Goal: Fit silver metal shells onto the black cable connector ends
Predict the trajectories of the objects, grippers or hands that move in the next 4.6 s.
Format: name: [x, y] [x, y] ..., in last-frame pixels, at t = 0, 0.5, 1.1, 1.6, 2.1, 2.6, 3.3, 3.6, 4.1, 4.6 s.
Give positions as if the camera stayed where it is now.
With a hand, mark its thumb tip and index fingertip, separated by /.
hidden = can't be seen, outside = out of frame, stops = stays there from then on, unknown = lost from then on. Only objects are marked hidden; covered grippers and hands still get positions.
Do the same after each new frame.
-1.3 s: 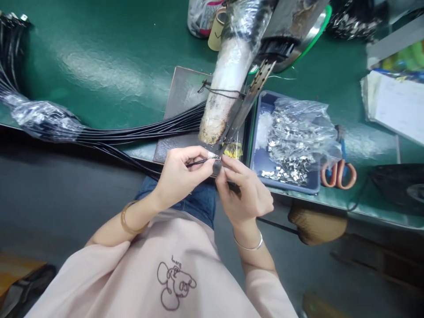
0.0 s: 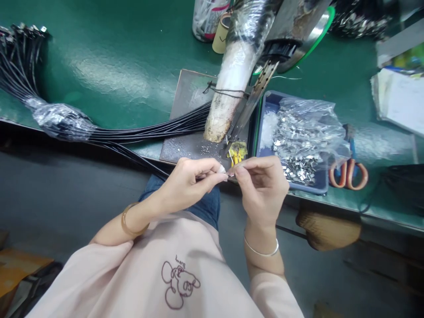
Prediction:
black cable: [202, 176] [200, 180] [206, 195] [198, 168] [202, 173] [204, 173] [205, 175] [204, 175] [206, 181] [197, 171]
silver metal shell: [231, 173] [227, 170] [231, 210] [223, 165] [231, 168] [231, 167] [232, 168] [231, 168] [233, 175] [226, 167]
left hand: [228, 174]/[218, 185] [216, 180]/[224, 175] [230, 210]/[216, 216] [218, 173]/[217, 173] [219, 173]/[212, 180] [216, 173]/[213, 181] [215, 173]/[213, 183] [215, 174]/[212, 183] [223, 178]/[220, 185] [222, 170]/[218, 175]
right hand: [234, 167]/[235, 169] [222, 177]/[221, 185] [257, 153]/[262, 159] [278, 152]/[272, 154] [234, 171]/[234, 164] [233, 173]/[233, 165] [233, 174]/[233, 166] [234, 174]/[235, 167] [237, 171]/[236, 166] [263, 177]/[265, 174]

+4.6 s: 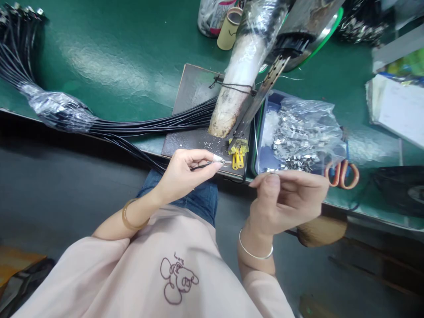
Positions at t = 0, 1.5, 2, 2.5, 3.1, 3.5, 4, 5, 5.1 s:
black cable: [199, 166] [205, 188] hidden hidden hidden hidden hidden hidden hidden
black cable: hidden hidden [169, 127] [189, 165] [203, 175] [202, 172] [200, 174] [198, 164] [199, 163]
silver metal shell: [228, 163] [222, 191] hidden hidden hidden hidden hidden hidden hidden
silver metal shell: hidden hidden hidden [302, 169] [228, 168] [228, 169] [227, 170] [233, 158] [236, 161]
thin solder wire: hidden hidden [282, 98] [292, 117] [241, 146] [246, 144] [239, 148] stops
left hand: [224, 166]/[220, 171] [216, 191]/[212, 199] [194, 129]/[197, 128] [223, 176]/[220, 176] [218, 175]/[215, 182] [226, 172]/[221, 175] [225, 174]/[221, 180] [216, 164]/[216, 162] [219, 163]/[216, 166]

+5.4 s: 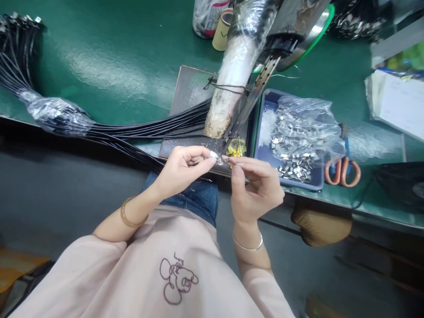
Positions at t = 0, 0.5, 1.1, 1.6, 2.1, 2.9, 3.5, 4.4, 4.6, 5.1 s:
black cable: [196, 163] [198, 162] [198, 159] [200, 154] [199, 154] [201, 153] [201, 155] [203, 152] [201, 154] [194, 184]
silver metal shell: [226, 159] [227, 165] [222, 158] [224, 151] [222, 152] [224, 150] [224, 156] [225, 153] [222, 154] [207, 162]
thin solder wire: [238, 146] [241, 146] hidden hidden hidden hidden hidden hidden hidden [262, 139]
left hand: [220, 160]/[216, 169] [220, 161]/[212, 171] [219, 158]/[220, 167] [231, 153]/[222, 161] [229, 155]/[220, 160] [221, 152]/[221, 158] [224, 160]/[219, 165] [221, 154]/[221, 160] [219, 157]/[221, 162] [212, 193]/[216, 193]
right hand: [232, 167]/[232, 166] [233, 170]/[238, 171] [224, 164]/[225, 167] [225, 159]/[225, 163] [224, 161]/[225, 168] [225, 158]/[225, 164] [223, 164]/[225, 172] [225, 159]/[227, 168] [224, 162]/[227, 170] [231, 156]/[242, 168]

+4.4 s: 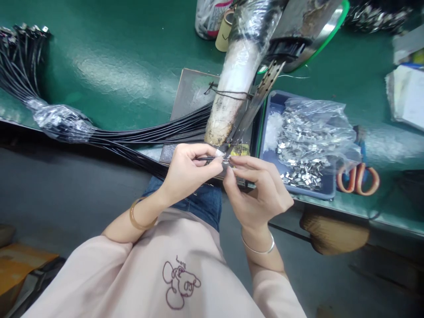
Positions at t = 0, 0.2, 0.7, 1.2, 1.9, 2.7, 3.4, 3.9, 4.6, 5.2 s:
black cable: [204, 158] [202, 160] [195, 189] [164, 181] [190, 169] [201, 162] stops
silver metal shell: [227, 160] [224, 160] [208, 170] [189, 181] [217, 169] [226, 159] stops
yellow clip with sponge: [241, 150] [241, 150] [238, 155] [238, 163] [236, 160] [237, 163] stops
thin solder wire: hidden hidden [267, 145] [280, 144] [273, 122] [233, 166] stops
left hand: [223, 161]/[223, 167] [221, 163]/[222, 169] [213, 200]/[218, 199] [179, 180]/[180, 187] [219, 173]/[211, 177] [224, 162]/[224, 168] [227, 163]/[224, 168] [223, 162]/[224, 166] stops
right hand: [227, 166]/[229, 176] [226, 169]/[228, 178] [234, 161]/[245, 174] [233, 171]/[245, 188] [244, 159]/[253, 171] [232, 168]/[232, 175] [232, 169]/[232, 178] stops

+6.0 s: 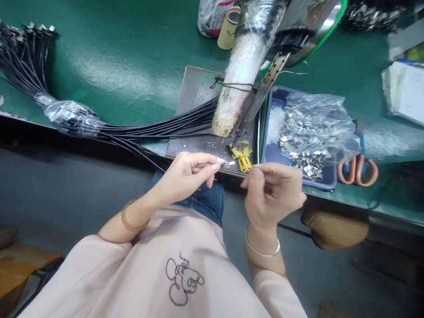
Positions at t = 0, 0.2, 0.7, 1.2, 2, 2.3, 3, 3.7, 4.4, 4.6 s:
black cable: [202, 167] [203, 172] [212, 184] [194, 169] [207, 166] [207, 167] [209, 171] [208, 173] [205, 166] [204, 165]
silver metal shell: [231, 163] [231, 165] [242, 185] [217, 170] [233, 163] [234, 162] [235, 164] [234, 167] [232, 161] [233, 160]
thin solder wire: [259, 141] [266, 125] [280, 91] [280, 95] [286, 93] [287, 108] hidden hidden [267, 147] hidden
left hand: [223, 166]/[221, 181] [222, 170]/[225, 180] [234, 184]/[228, 191] [223, 170]/[206, 178] [226, 170]/[222, 176] [225, 168]/[222, 174] [226, 170]/[217, 176] [225, 172]/[220, 178] [229, 166]/[220, 177] [229, 162]/[224, 169]
right hand: [241, 168]/[243, 169] [225, 171]/[226, 174] [266, 147]/[273, 153] [260, 152]/[268, 154] [281, 156]/[284, 157] [283, 156]/[285, 155] [239, 163]/[232, 174] [237, 165]/[232, 178] [285, 171]/[292, 161] [238, 167]/[240, 169]

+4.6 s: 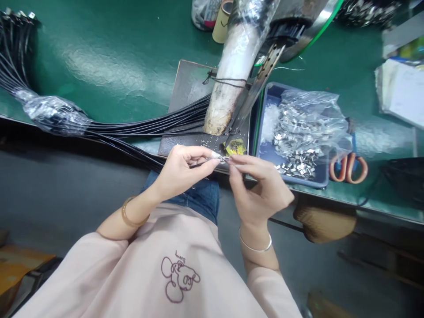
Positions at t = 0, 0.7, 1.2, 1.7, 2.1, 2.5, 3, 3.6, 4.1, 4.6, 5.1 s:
black cable: [197, 164] [202, 153] [201, 161] [186, 180] hidden hidden hidden hidden hidden hidden hidden
black cable: hidden hidden hidden hidden [188, 133] [196, 202] [188, 162] [198, 167] stops
silver metal shell: [227, 159] [226, 150] [222, 157] hidden hidden hidden hidden hidden hidden hidden hidden
silver metal shell: hidden hidden hidden hidden hidden hidden [283, 164] [234, 163] [222, 165] [224, 162] [222, 166]
thin solder wire: hidden hidden hidden [291, 97] [284, 87] [284, 88] [284, 87] [240, 139] [238, 142] [232, 143] [232, 144]
left hand: [222, 161]/[218, 169] [223, 152]/[218, 159] [221, 162]/[211, 169] [213, 193]/[208, 189] [198, 132]/[198, 138] [209, 215]/[203, 224] [214, 164]/[207, 161] [223, 167]/[218, 175] [230, 171]/[215, 180] [221, 165]/[219, 171] [225, 166]/[217, 175]
right hand: [231, 166]/[233, 168] [228, 158]/[227, 164] [224, 167]/[226, 176] [302, 164]/[307, 171] [283, 168]/[289, 169] [276, 158]/[286, 168] [284, 166]/[288, 167] [237, 167]/[238, 169] [226, 165]/[225, 167] [226, 164]/[224, 166] [228, 167]/[225, 167]

